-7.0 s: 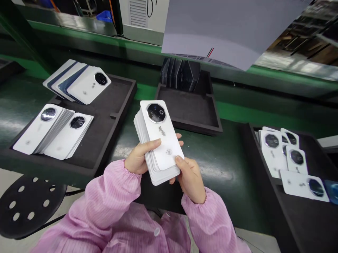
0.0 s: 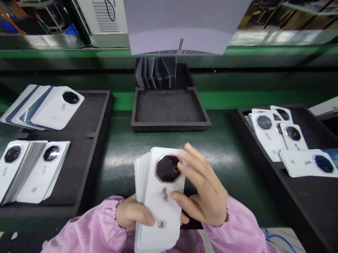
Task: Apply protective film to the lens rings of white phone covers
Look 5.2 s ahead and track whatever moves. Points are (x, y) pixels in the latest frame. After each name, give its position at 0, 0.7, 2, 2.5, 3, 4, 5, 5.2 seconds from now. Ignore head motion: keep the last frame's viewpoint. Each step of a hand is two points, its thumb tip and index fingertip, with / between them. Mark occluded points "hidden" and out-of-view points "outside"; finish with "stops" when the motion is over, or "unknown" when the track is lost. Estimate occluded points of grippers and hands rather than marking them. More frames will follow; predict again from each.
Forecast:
stack of white phone covers: (157, 200) (155, 207) hidden hidden (158, 199) (152, 204) (155, 198) (157, 201)
white phone cover: (163, 197) (195, 155) (180, 164) (180, 164) (180, 164) hidden hidden hidden
white phone cover: hidden (161, 207) (163, 196) (164, 195) (165, 196) (178, 169) (179, 165) (179, 165)
white phone cover: hidden hidden hidden hidden hidden (156, 207) (162, 197) (165, 200)
left hand: (155, 224)/(180, 204) (146, 236)/(185, 208) unknown
right hand: (172, 192)/(178, 164) (207, 136)/(207, 135) (176, 206)/(167, 205) (174, 209)/(167, 208) (185, 191)/(178, 187) (175, 149)/(176, 145) (176, 194)/(163, 195) (175, 172)/(175, 163)

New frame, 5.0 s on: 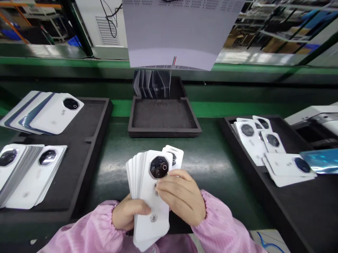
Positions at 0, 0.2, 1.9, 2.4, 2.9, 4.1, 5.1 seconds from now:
white phone cover: (156, 196) (158, 198) (173, 167) (173, 167) (173, 167) hidden hidden
white phone cover: hidden hidden (157, 197) (157, 195) (158, 197) (171, 174) (174, 165)
white phone cover: hidden hidden hidden hidden hidden (150, 196) (165, 197)
left hand: (149, 215)/(169, 195) (152, 221)/(173, 200) (152, 218)/(169, 196) (149, 218)/(170, 193) (149, 220)/(173, 200) (138, 220)/(169, 188) (158, 224)/(174, 200)
right hand: (168, 194)/(156, 195) (168, 174)/(168, 164) (169, 205)/(162, 210) (165, 210)/(159, 216) (176, 191)/(169, 190) (170, 157)/(171, 153) (175, 166)/(181, 168)

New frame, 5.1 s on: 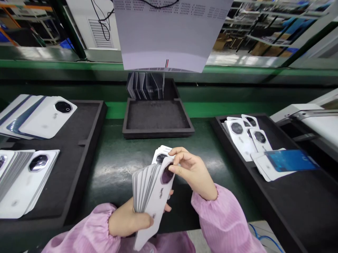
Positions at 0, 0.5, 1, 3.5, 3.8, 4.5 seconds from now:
stack of white phone covers: (151, 199) (144, 197) hidden (143, 200) (143, 200) (143, 204)
white phone cover: (160, 197) (151, 190) (152, 189) (166, 167) stops
white phone cover: hidden hidden hidden (147, 196) (149, 197) (183, 178)
left hand: (153, 224)/(169, 199) (144, 218)/(163, 193) unknown
right hand: (168, 166)/(175, 167) (163, 193)/(155, 192) (164, 191)/(157, 187) (161, 201)/(153, 202) (156, 186)/(160, 164) (196, 148)/(195, 146)

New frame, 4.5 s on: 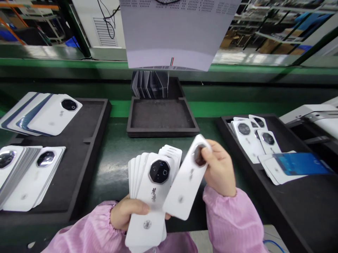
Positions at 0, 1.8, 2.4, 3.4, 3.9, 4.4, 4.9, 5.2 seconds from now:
stack of white phone covers: (148, 202) hidden (132, 190) hidden hidden (147, 197) (147, 205) (137, 196)
white phone cover: (188, 178) (169, 156) hidden hidden hidden hidden hidden hidden
white phone cover: (152, 202) (163, 188) (166, 175) (171, 165) (171, 165) (171, 165) (171, 165) hidden
white phone cover: hidden hidden (134, 190) (151, 194) (151, 191) (152, 192) (218, 145) (167, 176)
white phone cover: hidden hidden hidden hidden hidden hidden (149, 204) (139, 194)
right hand: (202, 148)/(201, 146) (168, 183)/(168, 166) (179, 149)/(179, 150) (163, 188)/(158, 189) (166, 203)/(158, 203) (166, 194)/(160, 190) (238, 141)/(234, 145) (171, 155)/(171, 151)

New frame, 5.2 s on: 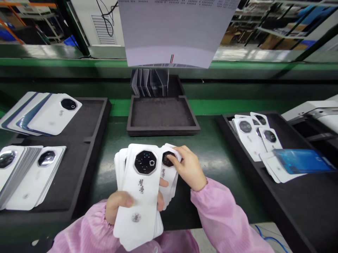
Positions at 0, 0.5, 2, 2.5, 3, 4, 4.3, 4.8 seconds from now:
stack of white phone covers: (138, 195) (152, 197) hidden hidden (150, 196) (139, 199) (148, 200) (154, 197)
white phone cover: (167, 174) (172, 164) (172, 164) (172, 164) (172, 164) hidden hidden hidden
white phone cover: (139, 193) (158, 195) (152, 193) (153, 193) (153, 195) (172, 171) stops
left hand: (134, 204)/(162, 183) (154, 216)/(169, 192) unknown
right hand: (171, 154)/(172, 150) (167, 167)/(170, 164) (165, 201)/(161, 203) (170, 202)/(160, 200) (160, 192)/(160, 180) (179, 151)/(178, 150) (181, 154)/(178, 150) (170, 166)/(174, 168)

